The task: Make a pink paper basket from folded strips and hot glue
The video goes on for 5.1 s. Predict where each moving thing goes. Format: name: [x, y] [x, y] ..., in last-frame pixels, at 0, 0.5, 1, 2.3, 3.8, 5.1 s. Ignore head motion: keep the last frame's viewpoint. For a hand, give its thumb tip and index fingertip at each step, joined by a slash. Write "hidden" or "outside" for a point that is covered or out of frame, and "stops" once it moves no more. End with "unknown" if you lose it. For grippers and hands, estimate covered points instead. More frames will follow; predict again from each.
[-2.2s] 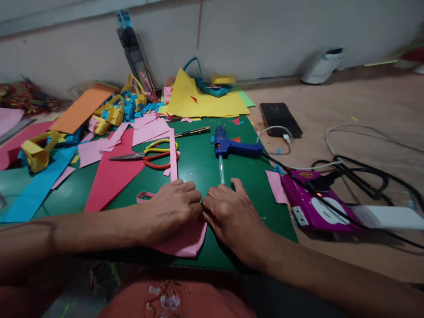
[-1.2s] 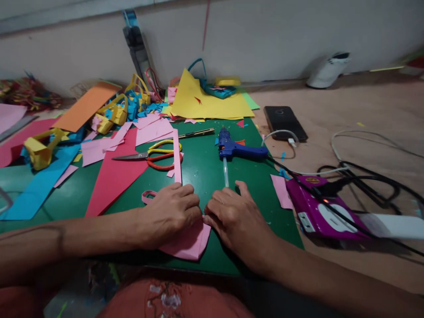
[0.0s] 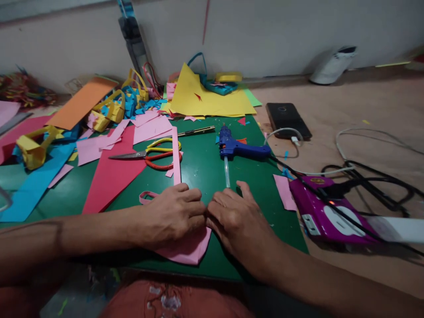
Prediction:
pink folded paper basket: [186, 241] [185, 237] [186, 237] [172, 227] stops
left hand: [205, 224]/[196, 227] [194, 211]/[188, 218] [196, 215]/[189, 220] [152, 211]/[161, 210] [148, 215]/[162, 216] [151, 209]/[160, 212]
right hand: [208, 212]/[211, 221] [204, 216]/[212, 222] [204, 215]/[211, 222] [204, 214]/[198, 216] [193, 209]/[180, 205] [199, 206]/[198, 213]

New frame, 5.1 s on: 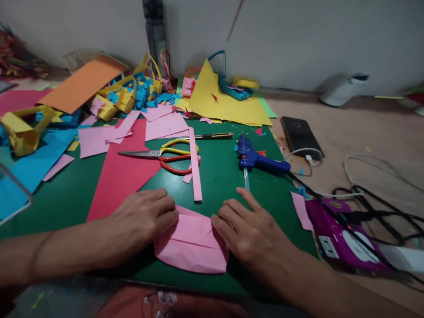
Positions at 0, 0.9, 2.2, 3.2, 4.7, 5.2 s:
pink folded paper basket: [192, 241] [190, 241] [201, 245] [202, 244] [191, 243] [190, 242]
left hand: [168, 219]/[176, 222] [174, 215]/[176, 219] [208, 296]/[193, 227] [202, 295]/[199, 225] [191, 276]/[186, 227] [190, 299]/[180, 218]
right hand: [221, 220]/[218, 227] [217, 221]/[214, 228] [225, 242]/[211, 233] [226, 236]/[210, 223] [201, 228]/[189, 221] [210, 229]/[197, 227]

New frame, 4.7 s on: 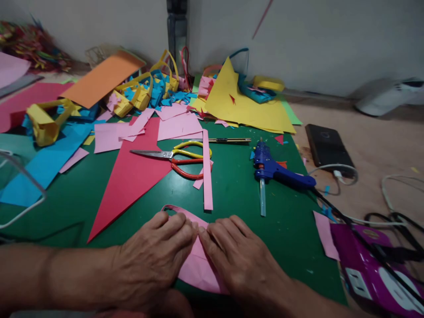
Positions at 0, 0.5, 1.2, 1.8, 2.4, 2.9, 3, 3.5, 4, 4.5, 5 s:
left hand: [195, 292]/[193, 236] outside/[188, 226] [183, 283]/[179, 228] [177, 289]/[178, 228] outside/[195, 241] [173, 311]/[179, 234] [173, 310]/[178, 235] outside/[194, 240] [178, 288]/[194, 256] [180, 271]/[186, 263] outside/[194, 256]
right hand: [210, 242]/[197, 231] [220, 245]/[204, 239] [246, 254]/[217, 240] [258, 258]/[219, 239] [221, 246]/[207, 235] [251, 258]/[223, 245] [253, 260]/[225, 247] [232, 246]/[230, 254] [194, 237]/[203, 245] [173, 227]/[181, 225] [208, 244]/[217, 246]

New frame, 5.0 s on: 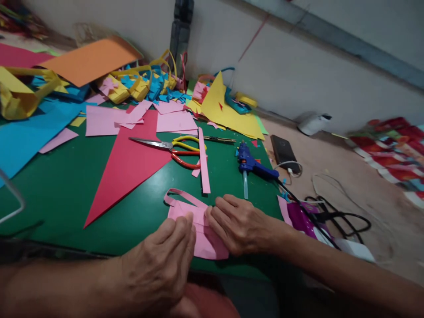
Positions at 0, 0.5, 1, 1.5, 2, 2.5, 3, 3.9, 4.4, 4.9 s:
pink folded paper basket: [200, 231] [202, 232] [204, 234] [227, 200] [239, 189] [226, 194] [221, 192] [242, 199] [247, 190] [228, 202]
left hand: [200, 288]/[197, 232] outside/[196, 234] [196, 285]/[198, 254] [214, 200]/[208, 163] [218, 177]/[225, 172] [206, 187]/[212, 187] [204, 192]/[202, 201] [235, 199]/[220, 200] [219, 181]/[219, 175] [224, 182]/[218, 180]
right hand: [210, 219]/[215, 222] [237, 222]/[233, 223] [222, 220]/[216, 223] [262, 178]/[253, 184] [260, 160]/[250, 155] [245, 173]/[236, 160] [244, 174]/[234, 159] [256, 182]/[247, 164] [266, 178]/[255, 169] [249, 186]/[236, 190]

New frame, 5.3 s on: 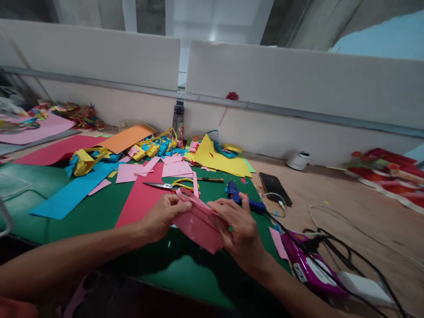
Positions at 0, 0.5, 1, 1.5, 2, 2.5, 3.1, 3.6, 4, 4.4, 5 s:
pink folded paper basket: [199, 221] [201, 233] [199, 227] [202, 226] [198, 220] [196, 204] [216, 187] [214, 189] [208, 192] [199, 194] [200, 195]
left hand: [197, 204]/[197, 207] [201, 215]/[203, 217] [201, 211]/[210, 211] [197, 202]/[204, 202] [194, 194]/[199, 198] [183, 184]/[188, 183] [198, 249]/[210, 225] [193, 214]/[195, 214] [166, 162]/[171, 165] [161, 163]/[163, 161] [160, 149]/[160, 150]
right hand: [213, 212]/[205, 208] [212, 218]/[199, 208] [216, 229]/[201, 215] [216, 215]/[208, 208] [214, 215]/[209, 204] [209, 212]/[207, 208] [226, 192]/[225, 193] [223, 194]/[221, 194] [217, 195]/[217, 196] [208, 192]/[207, 193] [210, 193]/[209, 193]

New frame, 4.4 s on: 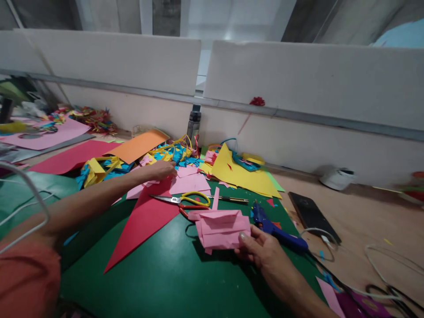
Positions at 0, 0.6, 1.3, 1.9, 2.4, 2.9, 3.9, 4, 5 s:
small red paper square: [159, 185] [161, 178] [211, 186] [235, 282] [241, 305] [247, 290] [296, 290] [291, 317] [227, 299]
large red paper triangle: [142, 221] [142, 221] [142, 221] [142, 221] [142, 221] [142, 221] [145, 217] [144, 211] [148, 216]
left hand: [174, 177]/[176, 174] [173, 161]/[173, 163] [194, 175]/[194, 168] [209, 258]/[210, 244] outside [213, 273]/[223, 281] [155, 274]/[171, 243] [152, 259]/[162, 239] outside
right hand: [235, 228]/[230, 223] [236, 227]/[233, 223] [248, 232]/[251, 214] [262, 266]/[255, 246] [265, 287]/[255, 261] [280, 316]/[274, 266] outside outside outside/[255, 312]

